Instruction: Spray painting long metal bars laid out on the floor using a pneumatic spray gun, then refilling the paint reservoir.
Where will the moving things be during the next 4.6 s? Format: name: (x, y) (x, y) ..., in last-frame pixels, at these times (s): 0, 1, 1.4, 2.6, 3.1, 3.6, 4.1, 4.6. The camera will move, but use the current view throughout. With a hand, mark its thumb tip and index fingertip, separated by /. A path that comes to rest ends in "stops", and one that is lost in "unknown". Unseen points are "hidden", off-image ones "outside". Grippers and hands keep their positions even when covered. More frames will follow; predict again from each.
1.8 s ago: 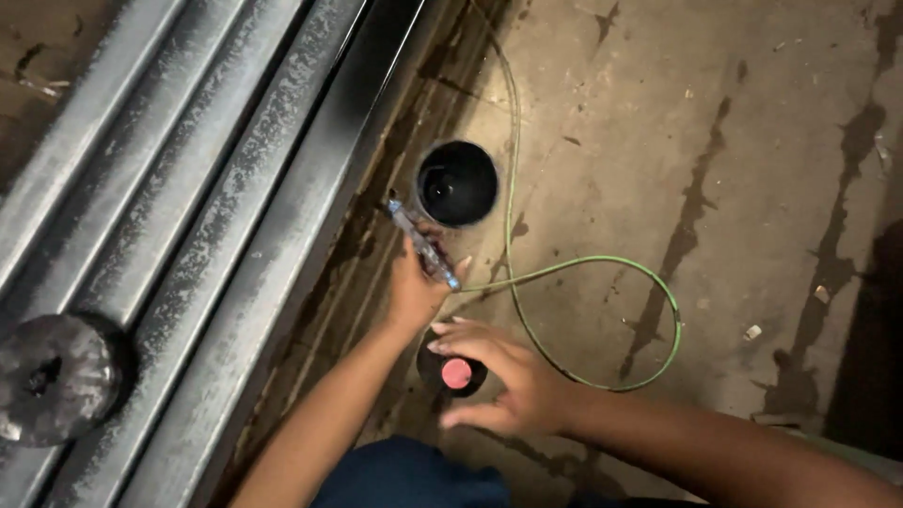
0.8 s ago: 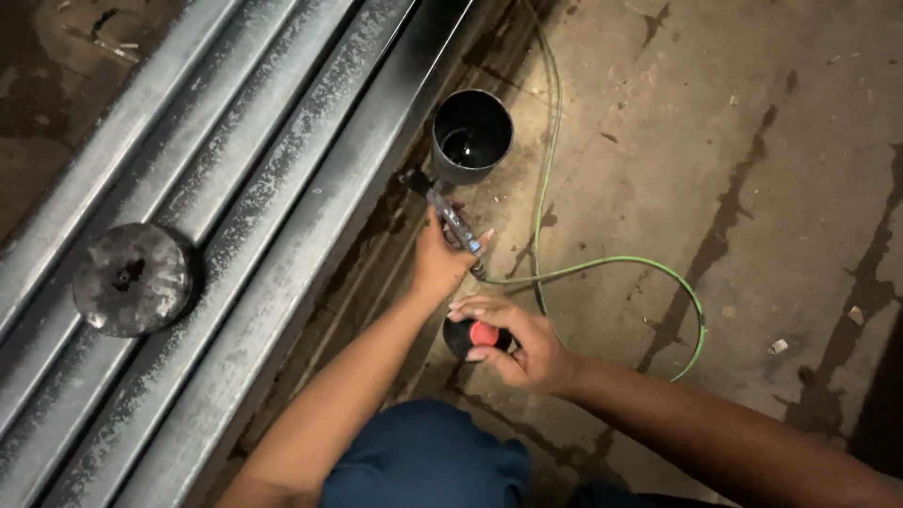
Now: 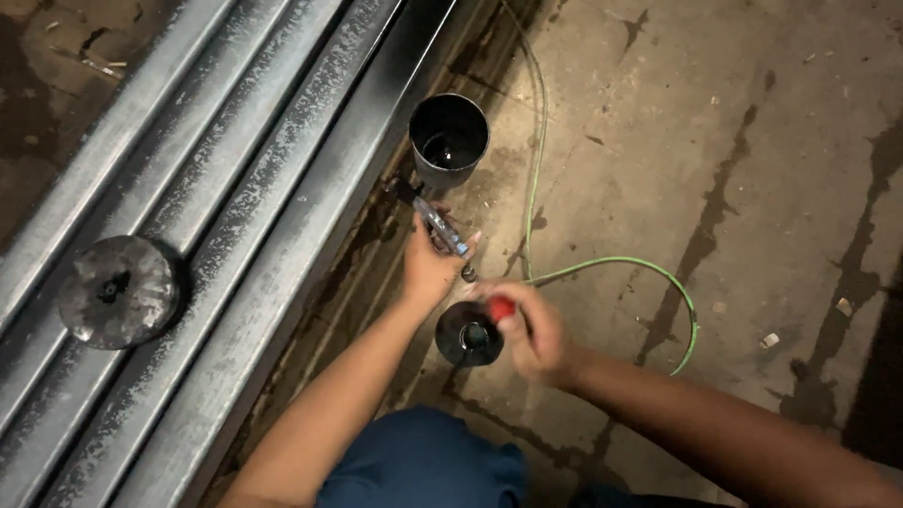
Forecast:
pneumatic spray gun with paint cup: (436, 213) (436, 220) (443, 243) (470, 248) stops
black plastic paint bottle: (467, 334) (490, 320) (572, 255) (628, 229) (636, 227) (648, 227) stops
left hand: (480, 242)/(447, 214) (483, 245)/(444, 223) (488, 271)/(453, 247) (507, 291)/(483, 260) stops
right hand: (495, 324)/(480, 293) (459, 354)/(501, 273) (538, 290)/(581, 197) (602, 264)/(590, 191) (606, 264)/(596, 198) (612, 263)/(600, 198) stops

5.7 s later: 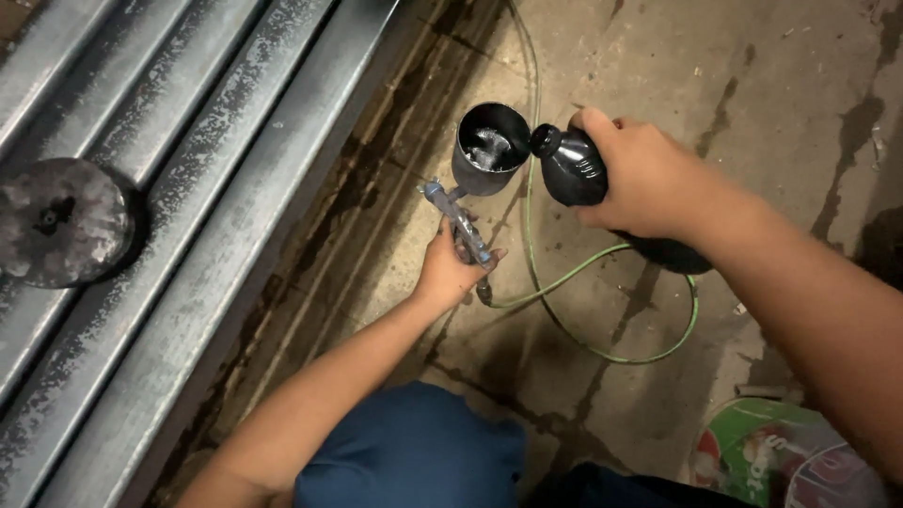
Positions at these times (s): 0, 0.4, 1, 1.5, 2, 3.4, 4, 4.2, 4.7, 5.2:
black plastic paint bottle: (618, 196) (613, 153) (600, 159) (608, 166) stops
right hand: (577, 221)/(580, 135) (586, 163)/(649, 90) (576, 153)/(648, 114) (645, 162)/(673, 122) (776, 118)/(742, 116) (662, 127)/(669, 113) (656, 122)/(659, 109) (651, 118)/(669, 134) (650, 120)/(652, 119) (642, 121)/(672, 121)

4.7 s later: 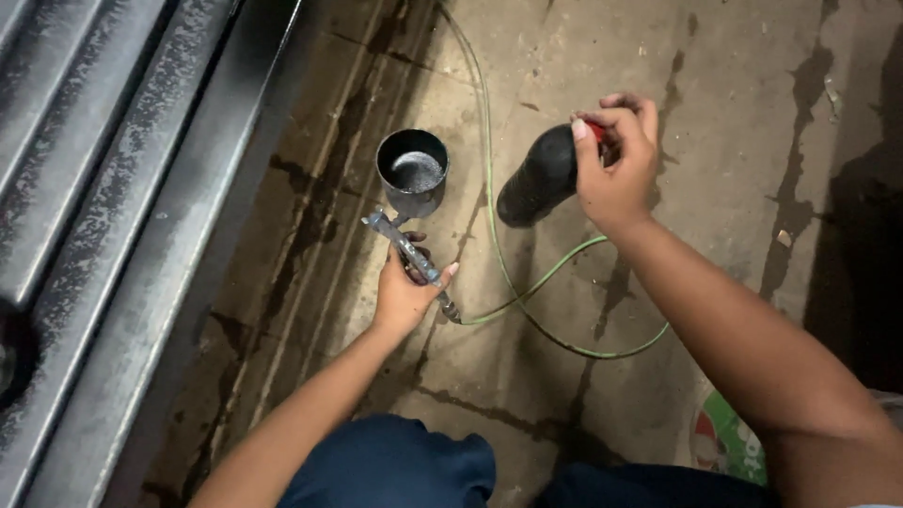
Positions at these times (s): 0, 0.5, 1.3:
right hand: (580, 124)/(583, 123) (574, 126)/(605, 121) (539, 186)/(601, 133)

